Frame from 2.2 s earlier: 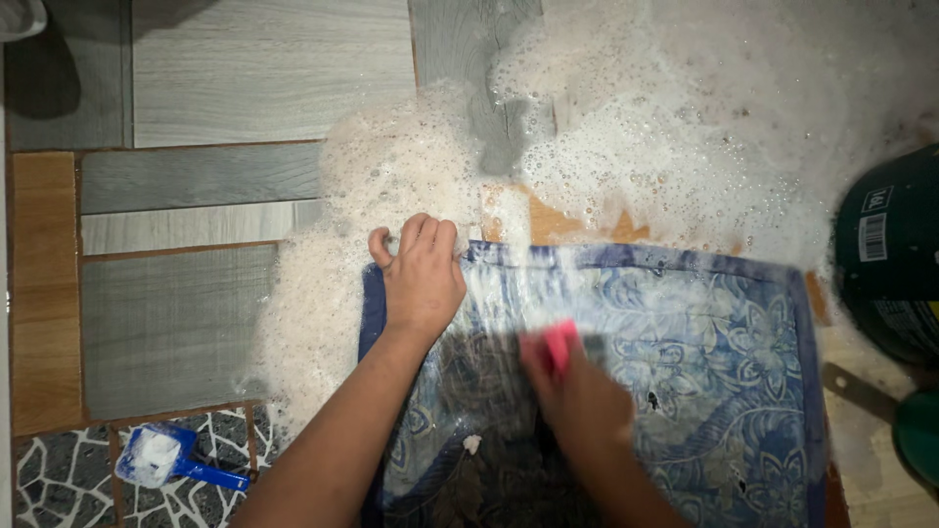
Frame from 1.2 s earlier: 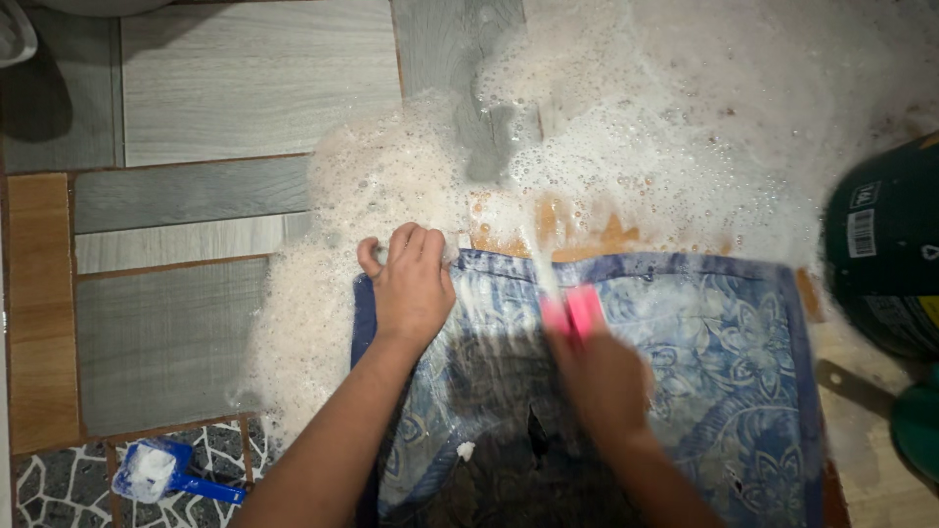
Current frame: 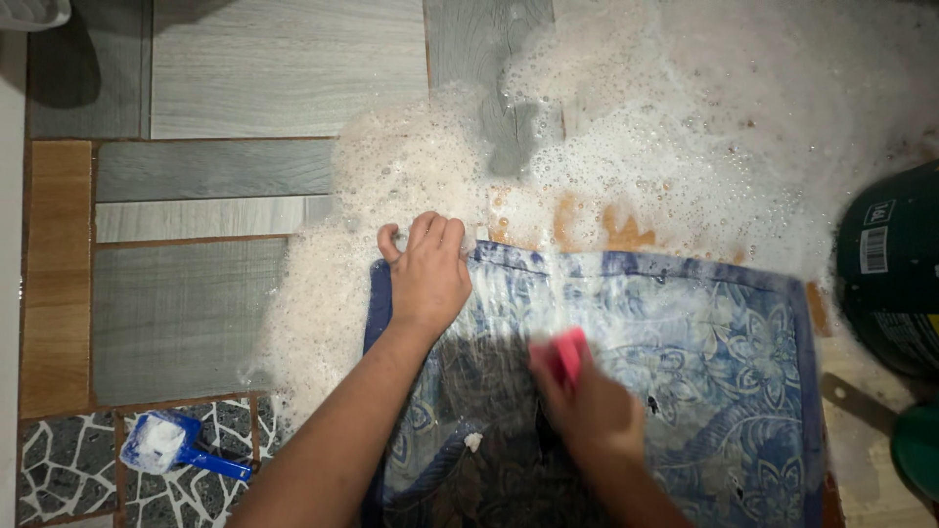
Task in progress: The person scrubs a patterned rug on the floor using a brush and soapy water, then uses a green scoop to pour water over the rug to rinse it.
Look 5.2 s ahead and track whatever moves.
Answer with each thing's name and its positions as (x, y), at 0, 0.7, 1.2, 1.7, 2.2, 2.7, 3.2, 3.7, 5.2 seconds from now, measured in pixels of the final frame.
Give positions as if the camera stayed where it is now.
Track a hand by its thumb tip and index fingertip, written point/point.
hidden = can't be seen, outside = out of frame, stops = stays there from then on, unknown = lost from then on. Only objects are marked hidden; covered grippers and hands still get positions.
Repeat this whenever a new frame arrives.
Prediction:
pink scrub brush: (565, 356) (537, 334) (557, 366) (569, 324) (523, 263) (515, 223) (495, 254) (476, 306) (451, 370)
left hand: (454, 256)/(456, 242) (451, 255)/(456, 240) (446, 252)/(450, 239) (448, 255)/(452, 241) (447, 256)/(447, 243) (439, 250)/(437, 241) (392, 289)/(381, 271) (369, 293)/(371, 270) (356, 290)/(365, 273)
right hand: (532, 342)/(559, 342) (503, 340)/(533, 328) (520, 350)/(556, 331) (530, 325)/(542, 315) (497, 274)/(519, 265) (493, 238)/(526, 245) (468, 264)/(507, 268) (445, 312)/(478, 313) (429, 359)/(425, 344)

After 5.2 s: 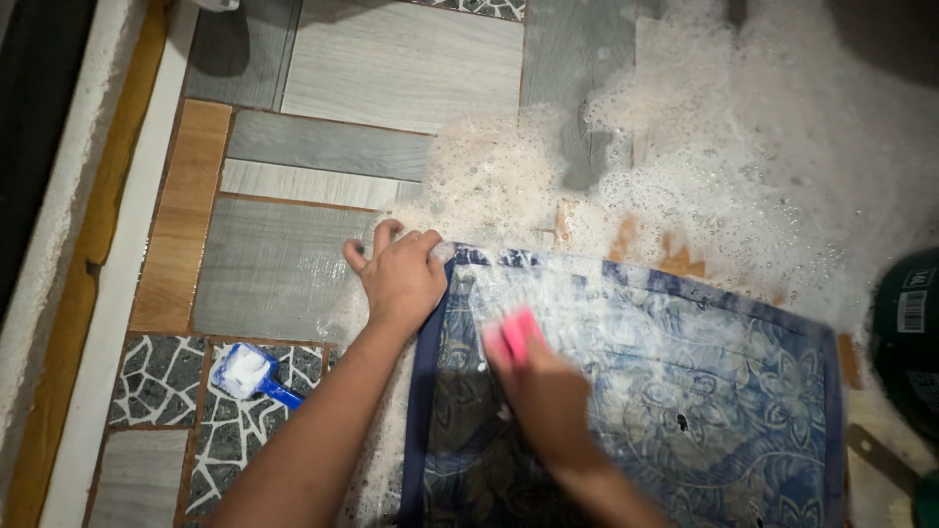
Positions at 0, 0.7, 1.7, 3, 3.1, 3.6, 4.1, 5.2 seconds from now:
pink scrub brush: (514, 339) (538, 350) (544, 358) stops
green water scoop: (927, 499) (927, 499) (927, 499) (829, 211) (724, 200) (561, 246) (620, 255) outside
left hand: (431, 263)/(440, 250) (429, 263)/(435, 250) (607, 269)/(624, 235) (584, 266)/(596, 222) (546, 275)/(553, 232) (497, 315)/(491, 275) (509, 299)/(519, 268) outside
right hand: (493, 328)/(488, 317) (513, 341)/(535, 345) (900, 376)/(847, 367) (696, 288)/(693, 298) (636, 298)/(636, 304) (562, 351)/(577, 331) (612, 359)/(626, 338) outside

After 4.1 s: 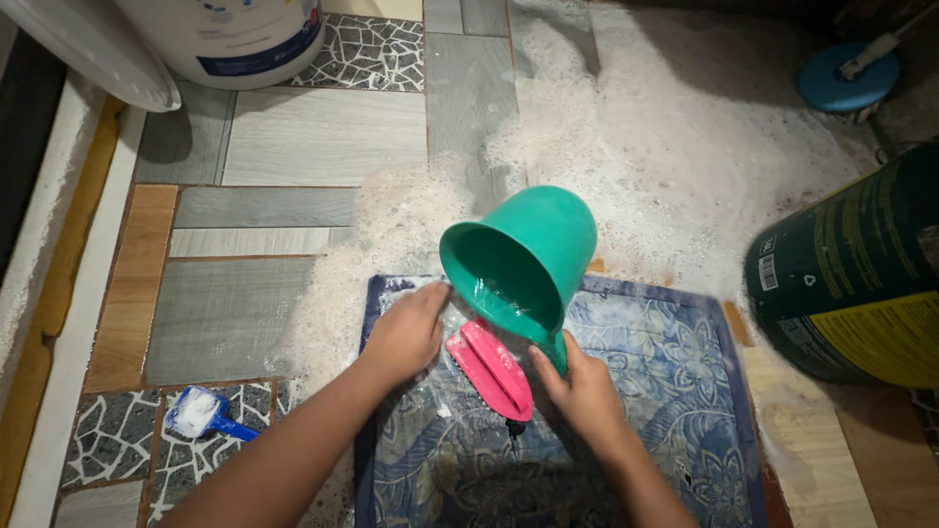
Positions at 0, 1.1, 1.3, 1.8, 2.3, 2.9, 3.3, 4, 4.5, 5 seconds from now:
green water scoop: (519, 261) outside outside outside outside outside outside outside outside outside
left hand: (436, 319)/(443, 291) (802, 126)/(805, 91) (892, 126)/(904, 72) outside outside outside outside outside outside (786, 349)/(802, 307)
right hand: (534, 356)/(544, 337) (936, 80)/(922, 105) outside outside (906, 277)/(926, 286) outside outside outside (890, 481)/(866, 481) (742, 425)/(725, 430)

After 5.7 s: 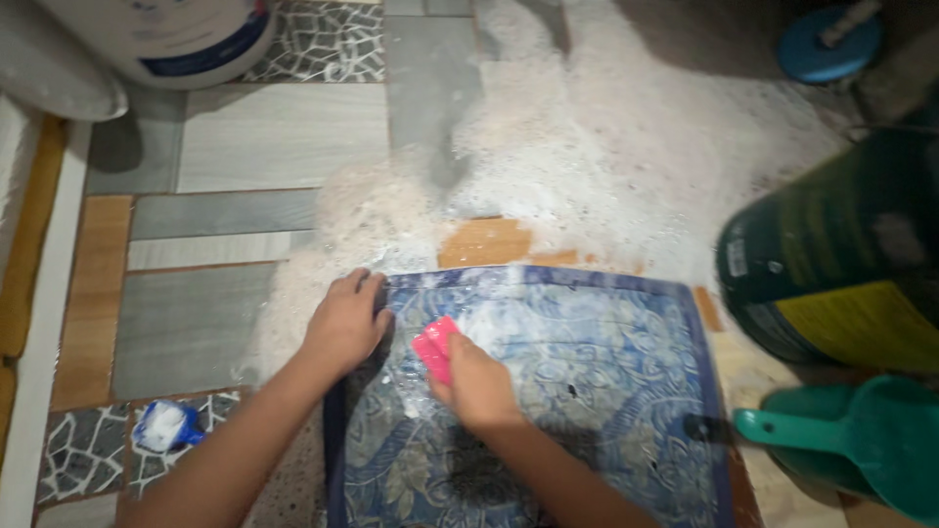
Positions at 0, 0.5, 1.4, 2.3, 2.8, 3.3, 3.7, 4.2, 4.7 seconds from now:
pink scrub brush: (437, 351) (454, 253) (492, 280) (534, 360) (543, 357) (545, 364) (528, 287) (521, 276) (526, 269)
left hand: (392, 319)/(386, 280) (434, 304)/(417, 267) (456, 285)/(449, 257) (498, 283)/(488, 270) (489, 262)/(489, 255) (480, 270)/(485, 257) (485, 265)/(486, 256) stops
right hand: (434, 383)/(453, 346) (441, 277)/(476, 258) (479, 299)/(511, 277) (513, 356)/(546, 351) (522, 356)/(552, 345) (522, 362)/(555, 338) (510, 307)/(544, 281) (502, 300)/(538, 274) (507, 296)/(538, 280)

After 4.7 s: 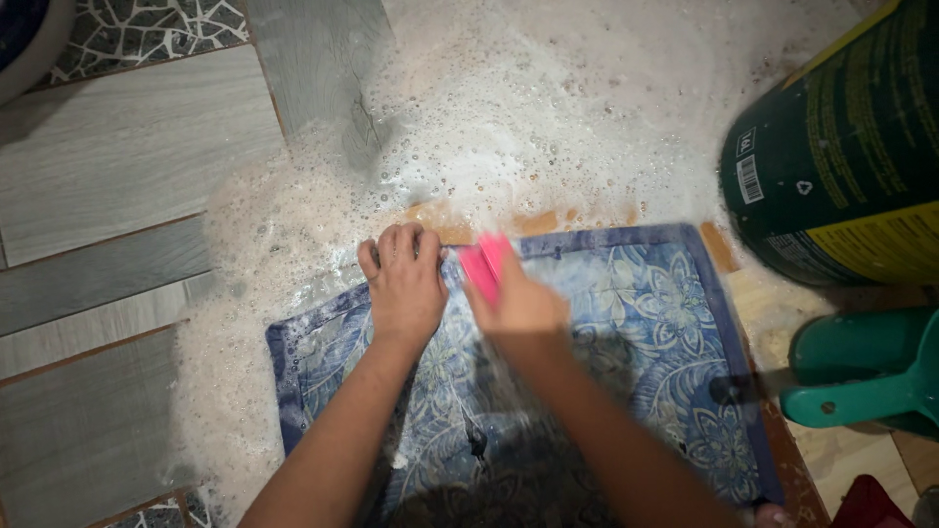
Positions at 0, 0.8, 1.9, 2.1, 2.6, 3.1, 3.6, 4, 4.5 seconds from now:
pink scrub brush: (486, 267) (536, 303) (563, 258) (566, 254) (599, 247) (613, 228) (536, 252) (457, 253) (424, 275)
left hand: (438, 258)/(433, 247) (440, 258)/(435, 246) (439, 261)/(434, 248) (437, 262)/(433, 245) (439, 261)/(434, 250) (435, 261)/(430, 251) (441, 265)/(425, 253) (415, 279)/(397, 266) (380, 279)/(373, 271)
right hand: (470, 295)/(503, 264) (515, 315)/(552, 292) (542, 270)/(581, 248) (546, 270)/(581, 238) (575, 257)/(612, 233) (588, 241)/(628, 235) (517, 277)/(542, 255) (442, 272)/(476, 245) (409, 299)/(443, 271)

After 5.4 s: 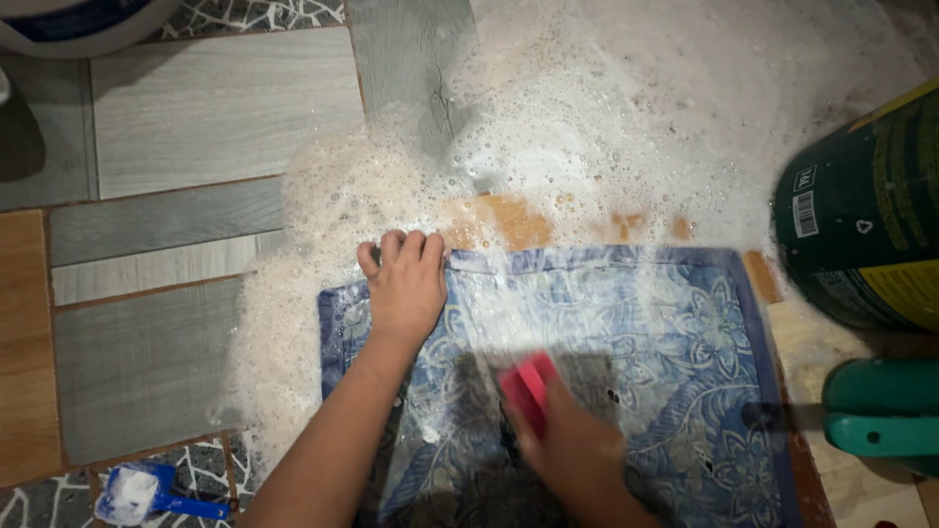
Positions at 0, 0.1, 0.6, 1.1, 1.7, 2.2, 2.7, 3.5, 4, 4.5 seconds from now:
pink scrub brush: (530, 390) (502, 317) (534, 334) (570, 351) (564, 312) (541, 351) (490, 390) (377, 260) (340, 254) (357, 336)
left hand: (439, 254)/(435, 247) (438, 254)/(435, 246) (437, 257)/(435, 249) (442, 254)/(438, 250) (439, 255)/(434, 250) (435, 253)/(431, 248) (370, 300)/(351, 289) (324, 298)/(309, 294) (318, 308)/(308, 293) (309, 310)/(302, 297)
right hand: (499, 387)/(528, 338) (484, 339)/(517, 302) (511, 338)/(537, 319) (540, 345)/(568, 330) (545, 323)/(576, 293) (519, 366)/(551, 312) (464, 393)/(492, 344) (365, 289)/(403, 266) (326, 279)/(365, 260) (336, 359)/(370, 319)

